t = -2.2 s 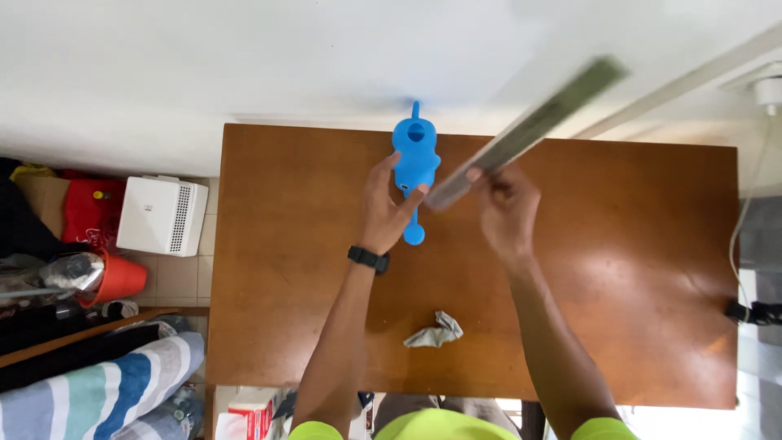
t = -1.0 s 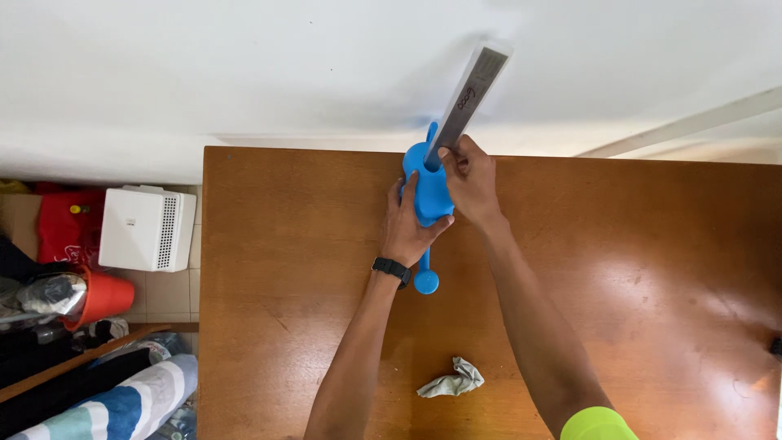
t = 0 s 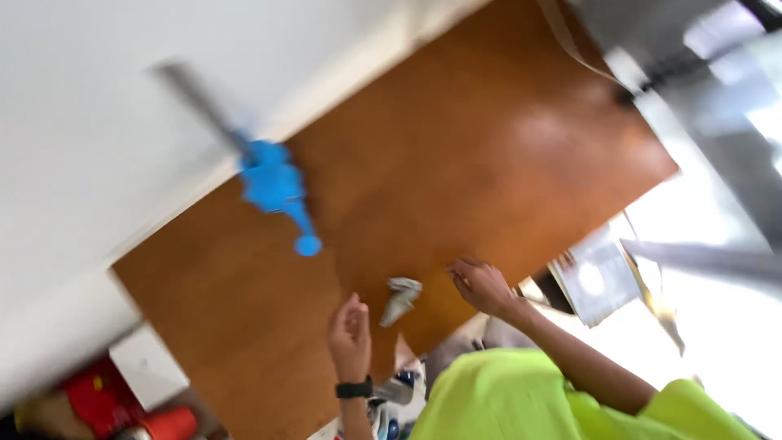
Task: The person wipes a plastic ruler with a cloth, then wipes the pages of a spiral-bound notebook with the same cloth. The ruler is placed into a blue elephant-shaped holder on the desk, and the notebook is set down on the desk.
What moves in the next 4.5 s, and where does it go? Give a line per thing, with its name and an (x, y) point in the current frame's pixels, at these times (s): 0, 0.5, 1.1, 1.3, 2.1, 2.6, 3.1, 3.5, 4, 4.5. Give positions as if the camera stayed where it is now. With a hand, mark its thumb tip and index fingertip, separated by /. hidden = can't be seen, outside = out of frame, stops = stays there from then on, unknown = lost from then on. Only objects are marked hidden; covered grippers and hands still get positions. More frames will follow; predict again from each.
small grey cloth: (400, 298) (400, 298) (400, 298) (400, 298) (400, 298) (400, 298) (400, 298) (400, 298) (398, 363) (477, 219)
spiral-bound calendar notebook: (599, 279) (599, 279) (599, 279) (599, 273) (602, 285) (658, 341) (502, 395) (380, 418) (422, 345) (509, 331)
left hand: (362, 310)/(355, 297) (554, 360)/(545, 349) (594, 315)/(567, 304) (590, 302)/(557, 292) (576, 307)/(561, 296) (614, 355)/(607, 367) (491, 437)/(462, 417) outside (393, 377)/(389, 366) (480, 358)/(466, 332)
right hand: (454, 274)/(447, 269) (610, 349)/(605, 344) (647, 314)/(640, 309) (642, 292)/(647, 280) (643, 289)/(645, 290) (713, 354)/(710, 341) (551, 381)/(544, 365) (415, 323)/(406, 300) (410, 381)/(405, 378) (505, 260)/(490, 231)

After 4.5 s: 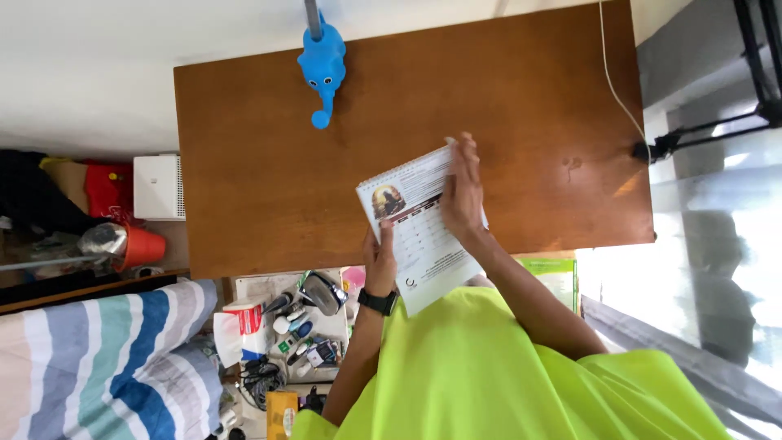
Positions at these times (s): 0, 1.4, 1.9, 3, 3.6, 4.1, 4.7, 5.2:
small grey cloth: (453, 152) (386, 177) (439, 145) hidden (402, 139) (440, 139) (490, 139) (423, 144)
spiral-bound calendar notebook: (423, 227) (397, 188) (377, 180) (403, 185) (415, 205) (382, 180) (417, 178) (399, 195)
left hand: (388, 221)/(391, 204) (356, 208)/(348, 187) (327, 221)/(328, 210) (344, 191)/(362, 182) (378, 214)/(381, 193) (349, 220)/(344, 197) (298, 213)/(357, 194) (374, 198)/(378, 193)
right hand: (450, 173)/(449, 139) (373, 211)/(370, 175) (433, 163)/(441, 135) (358, 221)/(350, 188) (394, 155)/(390, 126) (445, 132)/(446, 129) (455, 120)/(459, 132) (413, 151)/(420, 136)

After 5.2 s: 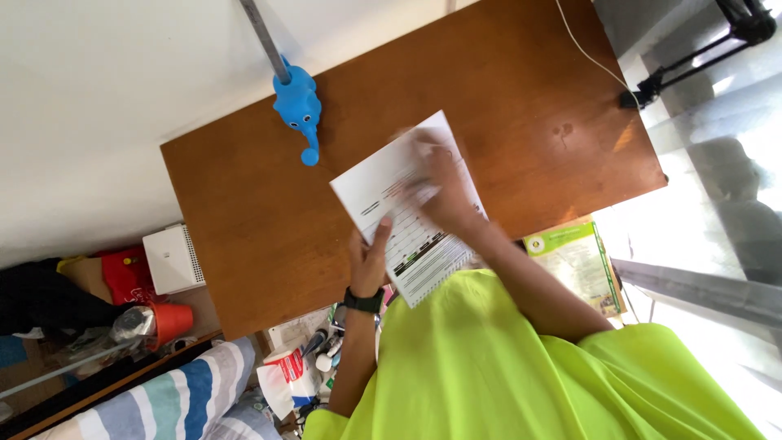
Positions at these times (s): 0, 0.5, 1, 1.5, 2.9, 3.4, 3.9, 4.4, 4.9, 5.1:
small grey cloth: (418, 153) (432, 147) (445, 141) hidden (352, 167) (412, 170) (466, 173) (417, 208) (487, 149) (483, 145)
spiral-bound calendar notebook: (409, 208) (413, 211) (370, 184) (378, 184) (430, 209) (403, 212) (370, 183) (462, 212) (421, 216) (416, 209)
left hand: (387, 218)/(389, 212) (388, 225)/(390, 222) (347, 215)/(333, 210) (346, 209)/(335, 200) (390, 232)/(424, 228) (372, 230)/(406, 217) (344, 222)/(361, 196) (427, 224)/(377, 175) (404, 223)/(399, 222) (394, 215)/(390, 210)
right hand: (412, 163)/(415, 147) (403, 172)/(387, 147) (433, 160)/(432, 144) (372, 255)/(350, 230) (366, 213)/(348, 184) (429, 134)/(432, 109) (437, 153)/(438, 168) (426, 211)/(419, 199) (480, 138)/(480, 143) (482, 139)/(473, 141)

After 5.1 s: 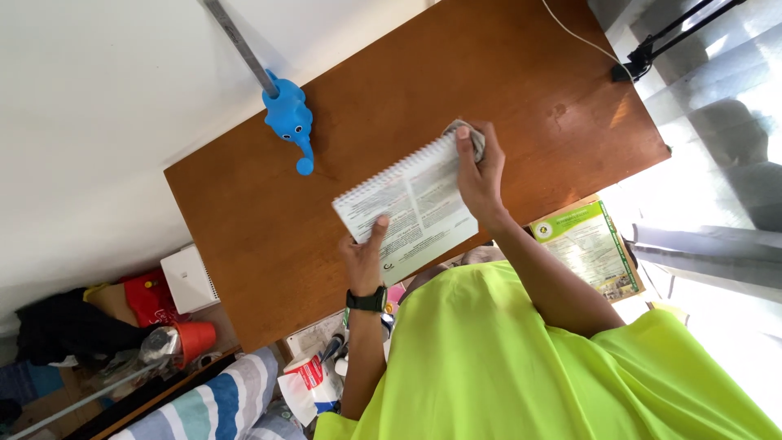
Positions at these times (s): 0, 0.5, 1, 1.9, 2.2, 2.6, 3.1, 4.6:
small grey cloth: (467, 138) (452, 166) (427, 137) (420, 161) (412, 179) (403, 150) (367, 167) (456, 157)
spiral-bound calendar notebook: (408, 208) (395, 202) (402, 206) (376, 193) (372, 197) (407, 215) (409, 222) (381, 200)
left hand: (387, 216)/(383, 212) (354, 218)/(355, 211) (344, 214)/(365, 216) (322, 217)/(335, 218) (318, 224)/(329, 222) (333, 222)/(362, 218) (339, 230)/(369, 225) (340, 222)/(343, 225)
right hand: (465, 132)/(457, 135) (443, 163)/(454, 167) (406, 178)/(403, 149) (417, 194)/(416, 161) (426, 220)/(407, 203) (396, 205)/(387, 179) (364, 221)/(346, 185) (448, 164)/(460, 173)

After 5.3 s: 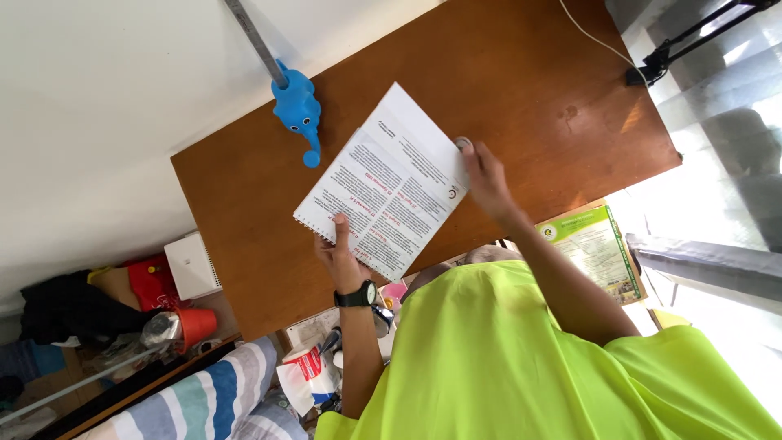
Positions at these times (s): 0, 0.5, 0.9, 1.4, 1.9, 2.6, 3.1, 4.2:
small grey cloth: (463, 145) (452, 117) (421, 195) (395, 215) (425, 197) (386, 133) (394, 138) (407, 132)
spiral-bound calendar notebook: (384, 182) (416, 215) (420, 218) (416, 184) (396, 186) (410, 200) (371, 203) (378, 205)
left hand: (339, 215)/(338, 219) (391, 224)/(386, 227) (392, 218)/(382, 229) (373, 211)/(364, 205) (365, 230)/(346, 214) (373, 244)/(351, 212) (359, 250)/(327, 217) (348, 244)/(327, 214)
right hand: (465, 142)/(461, 156) (441, 125)/(449, 134) (419, 212)/(423, 202) (413, 231)/(402, 222) (433, 210)/(410, 190) (391, 170)/(380, 138) (389, 166)/(388, 137) (399, 157)/(402, 127)

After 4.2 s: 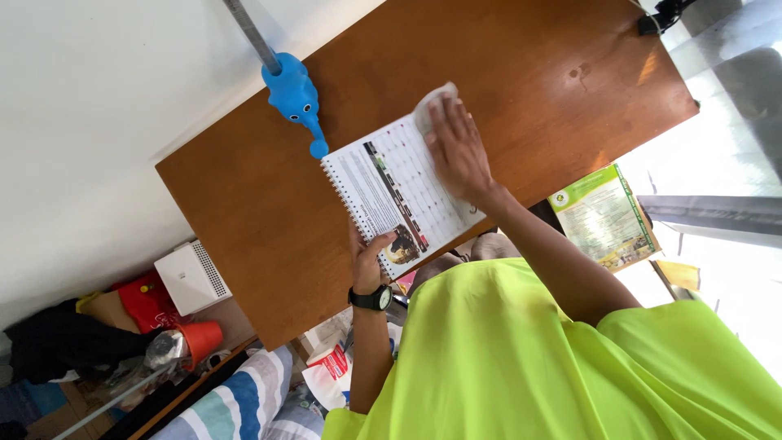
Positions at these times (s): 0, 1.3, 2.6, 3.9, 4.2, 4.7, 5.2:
small grey cloth: (435, 108) (496, 100) (527, 146) (414, 205) (430, 144) (439, 194) (514, 113)
spiral-bound calendar notebook: (406, 191) (433, 173) (437, 173) (434, 187) (449, 189) (432, 171) (428, 175)
left hand: (379, 236)/(351, 207) (405, 224)/(371, 202) (392, 195)/(389, 183) (362, 214)/(387, 194) (381, 213)/(410, 184) (365, 201)/(383, 176) (370, 205)/(387, 189)
right hand: (429, 136)/(429, 102) (503, 110)/(500, 106) (506, 145)/(508, 138) (420, 240)/(406, 227) (424, 163)/(440, 104) (449, 228)/(435, 198) (527, 144)/(506, 122)

